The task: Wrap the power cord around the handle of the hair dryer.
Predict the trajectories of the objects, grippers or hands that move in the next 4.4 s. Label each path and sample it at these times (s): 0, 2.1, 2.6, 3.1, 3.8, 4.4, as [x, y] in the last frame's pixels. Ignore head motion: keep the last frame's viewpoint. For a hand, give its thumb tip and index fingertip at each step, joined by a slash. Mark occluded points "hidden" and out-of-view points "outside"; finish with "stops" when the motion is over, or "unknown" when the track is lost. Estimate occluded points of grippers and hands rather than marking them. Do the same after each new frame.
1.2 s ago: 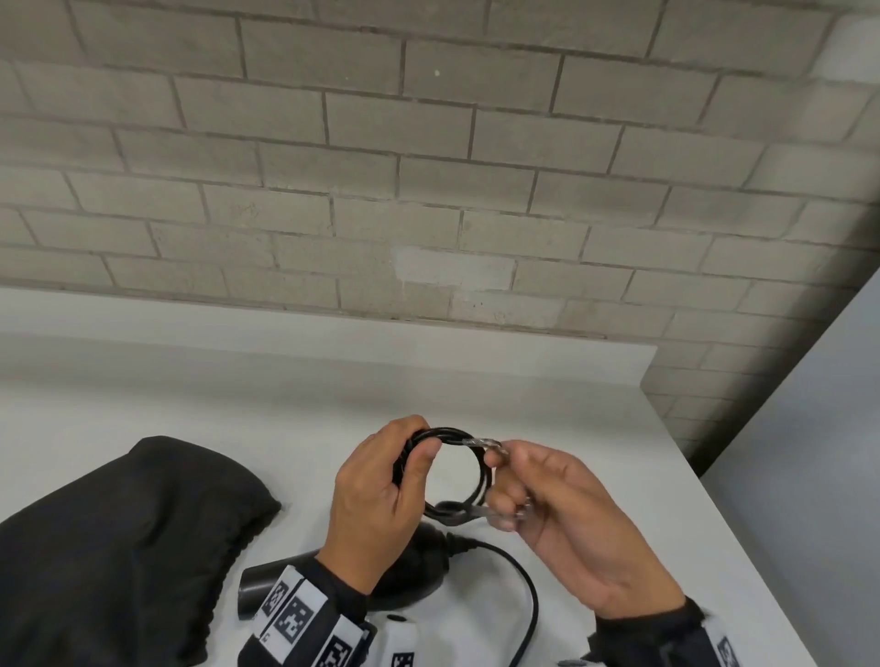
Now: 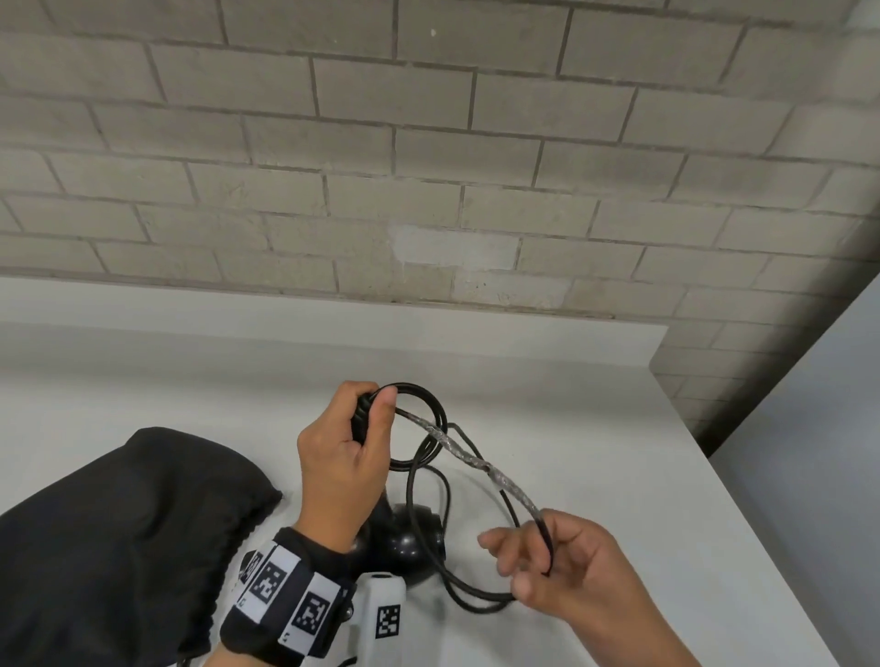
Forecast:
black hair dryer: [382, 536] [369, 561] [373, 539] [376, 549] [376, 546] [381, 554]
left hand: [391, 396]/[392, 402] [406, 408]/[401, 416] [379, 397]/[378, 406] [390, 411]/[390, 421] [379, 409]/[385, 407] [393, 423]/[398, 420]
right hand: [508, 589]/[535, 575] [413, 496]/[397, 507] unknown

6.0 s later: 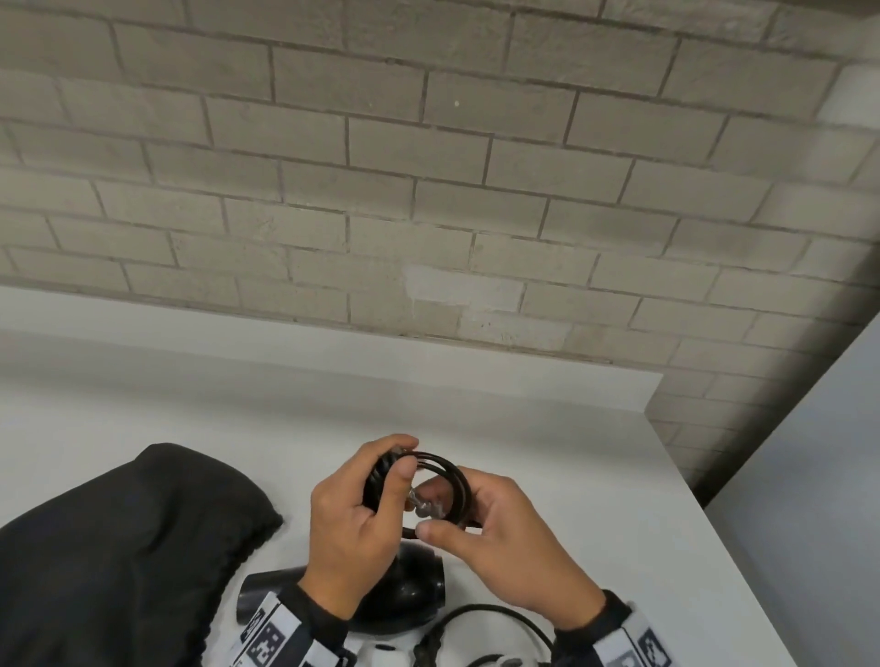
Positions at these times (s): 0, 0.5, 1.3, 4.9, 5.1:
black hair dryer: [381, 587] [381, 598] [388, 586] [393, 547] [384, 549]
black power cord with plug: [429, 492] [429, 475] [431, 488] [430, 464] [428, 469]
left hand: [406, 458]/[417, 438] [426, 471]/[411, 448] [399, 452]/[404, 447] [408, 428]/[407, 434] [408, 429]/[407, 436]
right hand: [416, 524]/[415, 500] [420, 510]/[416, 489] [419, 554]/[421, 517] [509, 619]/[500, 599] [413, 529]/[398, 547]

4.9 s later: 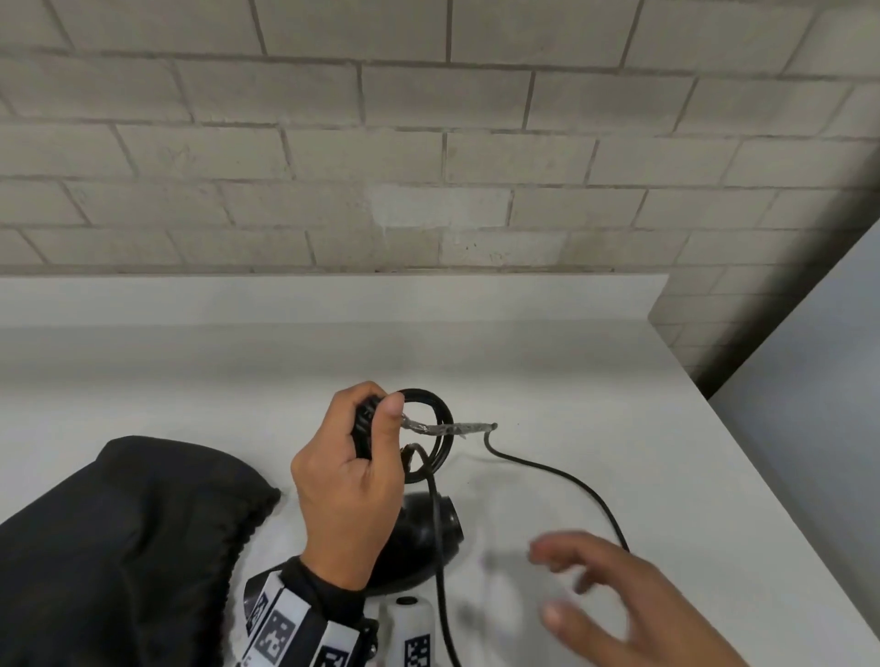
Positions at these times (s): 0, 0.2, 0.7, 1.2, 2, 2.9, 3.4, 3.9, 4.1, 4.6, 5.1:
black hair dryer: [397, 543] [387, 545] [384, 538] [390, 553] [408, 584] [413, 565] [410, 571] [405, 575] [406, 583] [403, 575] [401, 569]
black power cord with plug: [428, 436] [427, 438] [412, 427] [424, 446] [468, 485] [452, 462] [460, 461] [448, 441] [447, 443] [445, 454] [438, 454]
left hand: [394, 401]/[395, 402] [395, 400]/[396, 404] [368, 394]/[375, 397] [385, 411]/[390, 414] [455, 468]/[452, 442] [424, 435]/[424, 424] [440, 432]/[435, 424] [427, 429]/[423, 432] [431, 434]/[423, 432] [413, 425]/[400, 382] [400, 414]/[398, 399]
right hand: [544, 599]/[529, 571] [420, 508]/[406, 525] [643, 617]/[604, 602] [492, 483]/[503, 423] [464, 404]/[469, 403] [434, 483]/[431, 474] [437, 501]/[435, 432] [448, 476]/[453, 445] [429, 477]/[421, 481] [493, 430]/[497, 496] [497, 498]/[484, 514]

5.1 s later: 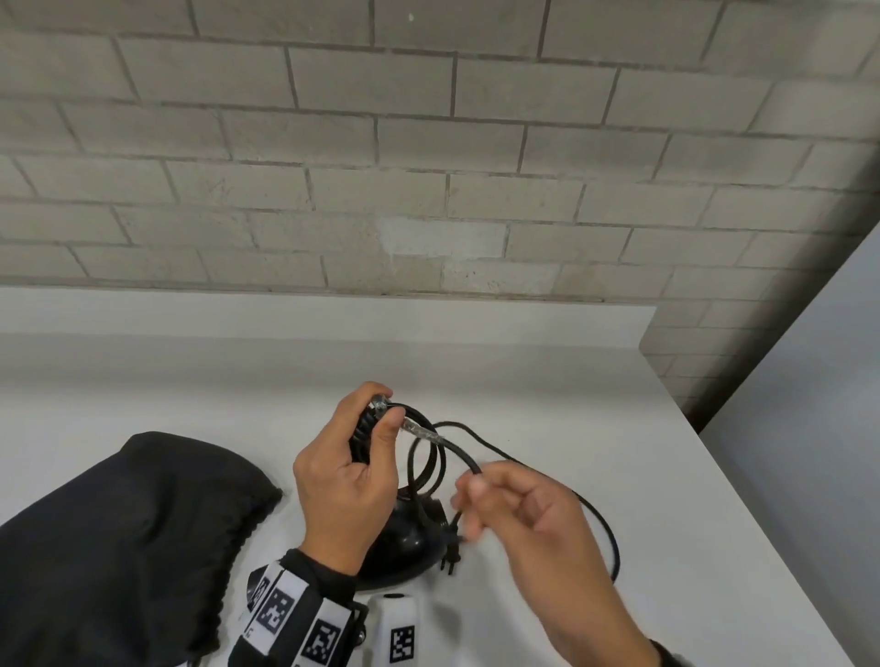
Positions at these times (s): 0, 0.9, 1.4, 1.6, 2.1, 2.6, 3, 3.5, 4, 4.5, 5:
black hair dryer: [386, 540] [387, 534] [390, 531] [385, 539] [384, 524] [387, 536] [382, 533] [388, 535] [385, 537] [379, 551] [372, 558]
black power cord with plug: [424, 443] [424, 444] [422, 436] [426, 436] [412, 429] [419, 434] [413, 434] [420, 434] [412, 435] [419, 466] [407, 477]
left hand: [393, 408]/[392, 396] [389, 401]/[391, 392] [384, 395]/[383, 388] [392, 398]/[391, 391] [378, 391]/[378, 382] [387, 402]/[386, 391] [383, 401]/[384, 392] [385, 402]/[386, 395] [385, 402]/[386, 395] [430, 452]/[404, 419] [392, 447]/[388, 442]
right hand: [472, 482]/[461, 496] [642, 573]/[662, 596] [488, 517]/[494, 514] [392, 487]/[384, 499] [577, 640]/[561, 648] [446, 512]/[430, 508] [499, 511]/[476, 520] [532, 511]/[536, 476] [441, 438]/[442, 437] [407, 394]/[404, 403] [411, 416]/[398, 427]

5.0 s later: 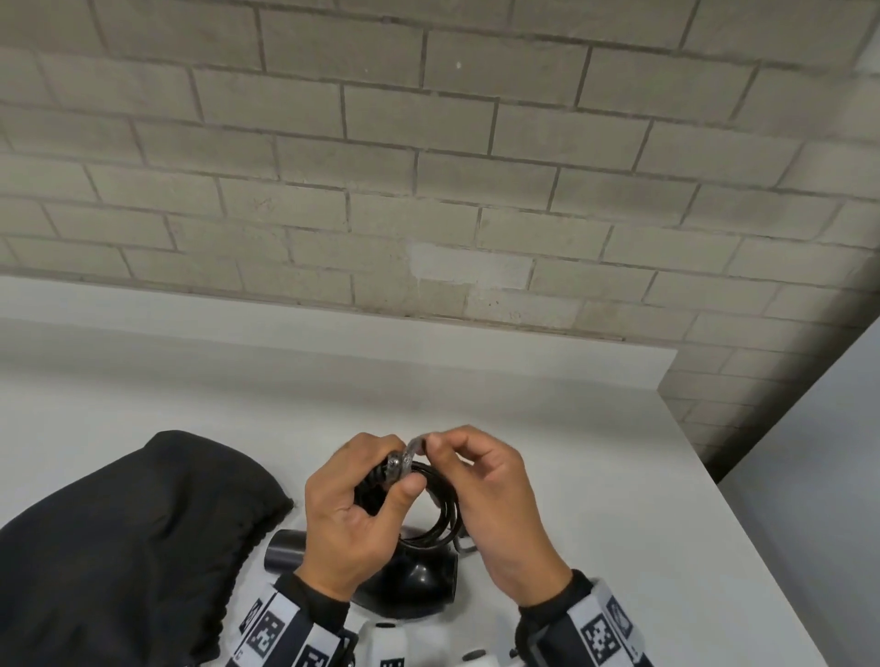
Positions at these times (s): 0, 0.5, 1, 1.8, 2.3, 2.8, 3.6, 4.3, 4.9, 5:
black hair dryer: [388, 575] [389, 564] [394, 561] [391, 568] [393, 563] [391, 557] [394, 548] [392, 547] [386, 555] [390, 555]
black power cord with plug: [426, 498] [425, 475] [426, 470] [422, 475] [430, 473] [440, 471] [434, 470] [430, 459] [435, 469] [430, 464]
left hand: [417, 466]/[410, 460] [407, 449]/[411, 419] [423, 449]/[424, 424] [426, 442]/[417, 420] [426, 436]/[416, 412] [431, 429]/[415, 399] [423, 422]/[414, 398] [423, 413]/[418, 397] [427, 423]/[416, 399] [427, 424]/[416, 400]
right hand: [435, 437]/[419, 447] [415, 498]/[414, 499] [423, 485]/[420, 476] [436, 469]/[426, 496] [457, 487]/[462, 509] [550, 630]/[555, 624] [573, 559]/[593, 542] [495, 643]/outside [428, 500]/[401, 523] [450, 497]/[425, 527]

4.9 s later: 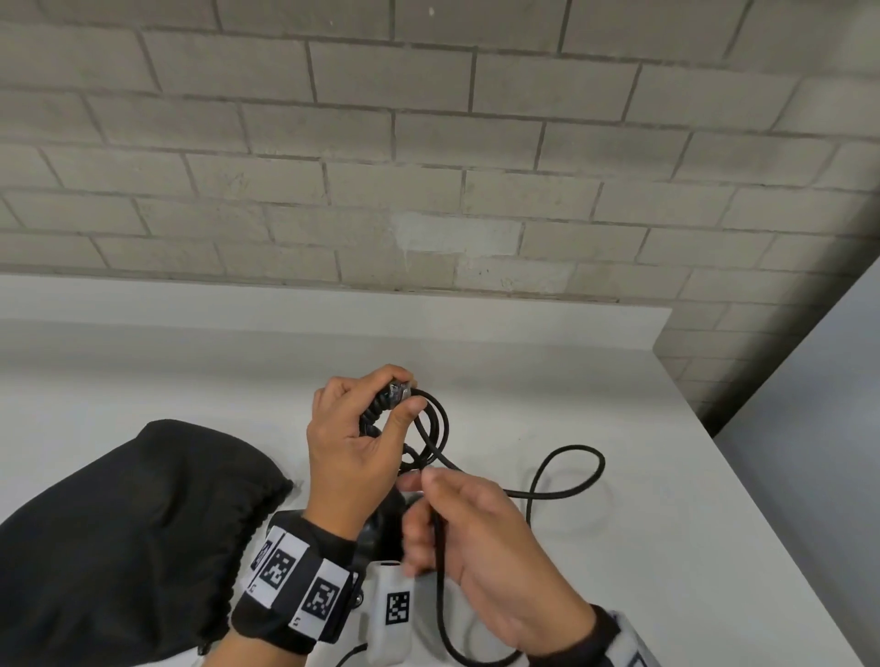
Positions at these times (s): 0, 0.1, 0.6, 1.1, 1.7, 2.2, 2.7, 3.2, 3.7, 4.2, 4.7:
black hair dryer: [384, 528] [388, 528] [390, 524] [383, 530] [373, 539] [371, 541] [366, 542] [374, 531] [377, 533] [378, 540] [383, 542]
black power cord with plug: [429, 440] [423, 435] [430, 440] [421, 434] [409, 457] [403, 459] [391, 456] [413, 433] [413, 427] [417, 422] [405, 432]
left hand: [418, 395]/[406, 371] [418, 396]/[406, 372] [416, 397]/[411, 379] [417, 402]/[412, 383] [414, 444]/[408, 395] [409, 433]/[402, 406] [394, 429]/[391, 403] [408, 413]/[404, 352] [407, 400]/[408, 378] [411, 398]/[405, 387] [402, 403]/[387, 383]
right hand: [424, 471]/[398, 496] [445, 467]/[421, 498] [549, 536]/[574, 561] [427, 492]/[427, 455] [416, 404]/[408, 410] [424, 394]/[413, 400] [406, 448]/[390, 436] [420, 439]/[409, 439] [420, 427]/[461, 404] [427, 436]/[423, 445] [416, 423]/[436, 429]

